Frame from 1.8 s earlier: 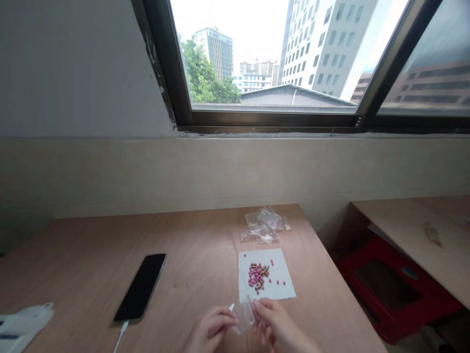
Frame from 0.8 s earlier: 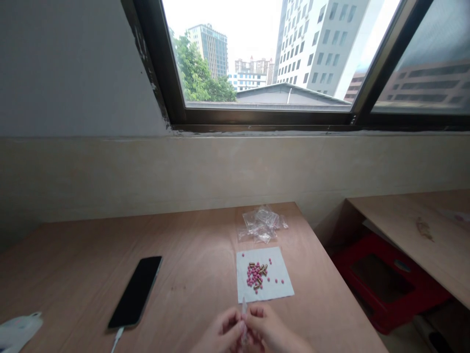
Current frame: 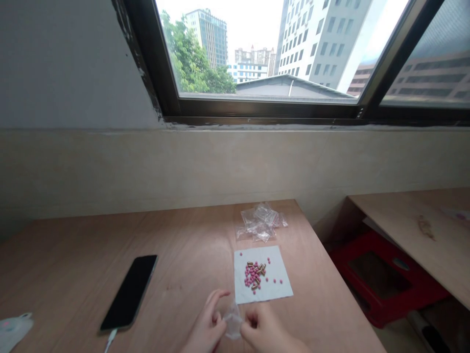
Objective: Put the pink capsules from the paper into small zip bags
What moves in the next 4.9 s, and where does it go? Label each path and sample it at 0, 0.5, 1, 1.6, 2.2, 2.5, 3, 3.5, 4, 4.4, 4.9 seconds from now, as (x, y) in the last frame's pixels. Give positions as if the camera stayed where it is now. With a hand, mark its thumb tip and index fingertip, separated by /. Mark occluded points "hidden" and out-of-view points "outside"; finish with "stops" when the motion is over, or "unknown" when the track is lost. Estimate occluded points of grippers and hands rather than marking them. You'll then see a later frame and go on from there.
small clear zip bag: (233, 321) (233, 326) (246, 318) (248, 310) (247, 276) stops
left hand: (231, 320)/(233, 296) (229, 333)/(240, 307) (243, 341)/(243, 300) (245, 329)/(244, 296) (242, 291)/(236, 274) (241, 289)/(237, 271) (238, 280)/(233, 269) (237, 277)/(232, 273) (237, 275)/(233, 273) (236, 274)/(232, 272) (241, 277)/(238, 275)
right hand: (242, 328)/(243, 335) (239, 322)/(234, 324) (244, 320)/(240, 323) (246, 308)/(246, 311) (256, 282)/(259, 282) (258, 281)/(262, 282) (259, 282)/(262, 283) (260, 280)/(261, 283) (260, 284)/(259, 277) (259, 286)/(258, 282) (260, 281)/(260, 281)

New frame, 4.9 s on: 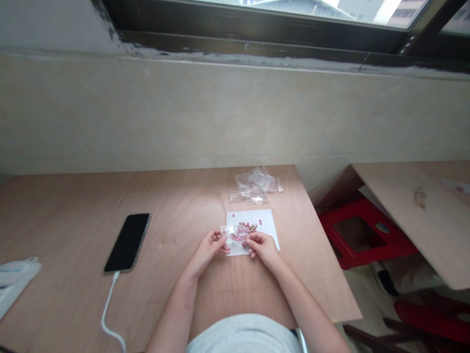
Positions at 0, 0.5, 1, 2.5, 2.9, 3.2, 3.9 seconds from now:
left hand: (228, 237)/(225, 235) (231, 236)/(226, 237) (236, 232)/(232, 236) (236, 232)/(235, 237) (237, 235)/(237, 241) (236, 237)/(233, 243) (234, 233)/(235, 240)

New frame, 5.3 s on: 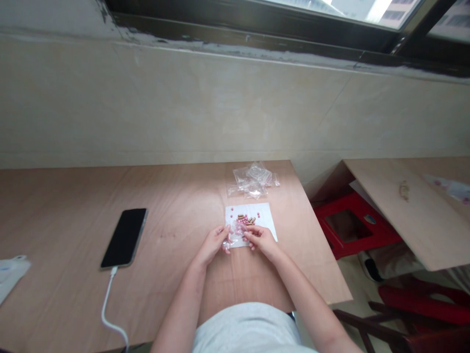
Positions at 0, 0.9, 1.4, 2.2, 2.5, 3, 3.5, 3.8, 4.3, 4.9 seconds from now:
left hand: (233, 227)/(232, 233) (234, 230)/(232, 237) (234, 229)/(230, 233) (234, 230)/(232, 232) (236, 235)/(236, 235) (234, 234)/(232, 237) (236, 229)/(232, 233) (234, 227)/(231, 232) (236, 227)/(232, 232) (229, 240)/(230, 240)
right hand: (246, 235)/(242, 228) (246, 235)/(245, 232) (245, 236)/(244, 234) (247, 232)/(245, 235) (241, 225)/(241, 231) (240, 223)/(241, 229) (245, 224)/(245, 228) (246, 233)/(246, 232) stops

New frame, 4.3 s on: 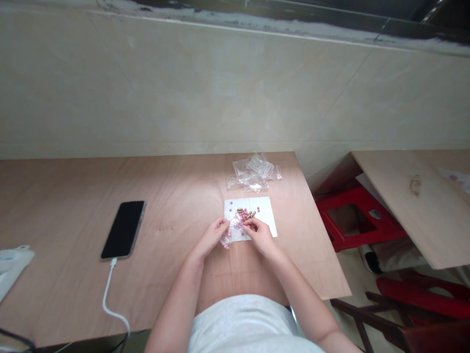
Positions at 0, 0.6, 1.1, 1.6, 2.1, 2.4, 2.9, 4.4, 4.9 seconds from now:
small clear zip bag: (234, 231) (232, 237) (221, 253) (223, 264) (227, 275) (224, 267) (222, 258) (252, 185) (252, 185)
left hand: (233, 222)/(230, 227) (226, 236)/(227, 236) (215, 240)/(216, 242) (220, 251)/(221, 258) (222, 255)/(221, 262) (220, 251)/(220, 256) (212, 241)/(216, 241) stops
right hand: (243, 227)/(243, 226) (244, 228)/(246, 224) (232, 241)/(229, 235) (225, 247)/(224, 249) (227, 253)/(232, 254) (226, 250)/(232, 249) (230, 242)/(233, 243) (283, 229)/(281, 232) (283, 229)/(281, 231)

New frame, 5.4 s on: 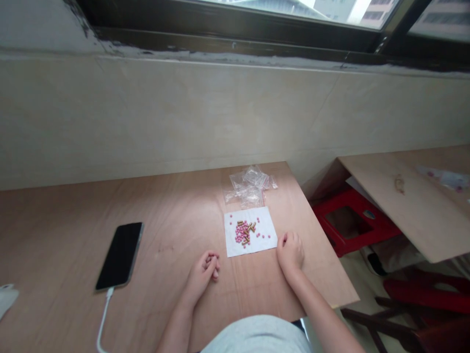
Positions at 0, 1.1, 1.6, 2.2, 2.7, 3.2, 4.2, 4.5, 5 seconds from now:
small clear zip bag: (236, 195) (236, 195) (236, 195) (238, 195) (232, 196) (235, 247) (237, 273) (238, 272) (233, 264)
small clear zip bag: (238, 181) (238, 181) (238, 181) (238, 181) (234, 184) (229, 185) stops
left hand: (218, 257)/(219, 258) (218, 255)/(219, 257) (218, 254)/(219, 256) (227, 207)/(231, 199) (219, 196)/(222, 195) (220, 245)/(225, 245) (235, 290)/(238, 284) (237, 284)/(238, 288) (229, 271)/(226, 271)
right hand: (286, 237)/(284, 241) (285, 237)/(284, 242) (285, 237)/(284, 241) (285, 236)/(284, 241) (285, 236)/(283, 241) (266, 243)/(266, 246) (228, 281)/(239, 283) (233, 278)/(240, 282) (236, 275)/(245, 278)

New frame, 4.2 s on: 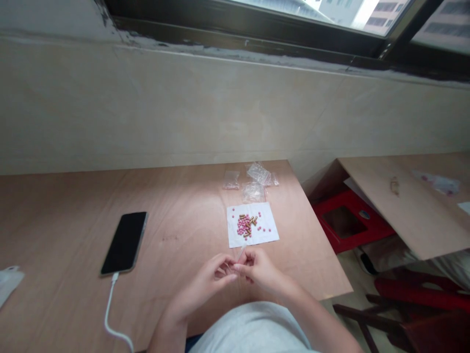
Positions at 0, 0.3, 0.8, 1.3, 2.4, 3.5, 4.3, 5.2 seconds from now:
small clear zip bag: (239, 261) (241, 259) (236, 252) (238, 259) (234, 245) (235, 242) stops
few pink capsules: (264, 229) (264, 229) (264, 229) (264, 229) (257, 226) (261, 227) (260, 226) (260, 214)
left hand: (238, 275)/(241, 270) (240, 270)/(241, 273) (232, 258)/(229, 258) (241, 271)/(244, 248) (239, 252)/(235, 236) (239, 249)/(235, 233) (238, 250)/(236, 233) (237, 246)/(235, 234)
right hand: (232, 266)/(241, 269) (236, 264)/(242, 269) (239, 262)/(247, 264) (245, 255)/(250, 263) (256, 228)/(256, 224) (262, 228)/(259, 228) (260, 229)/(258, 226) (260, 214)/(260, 213)

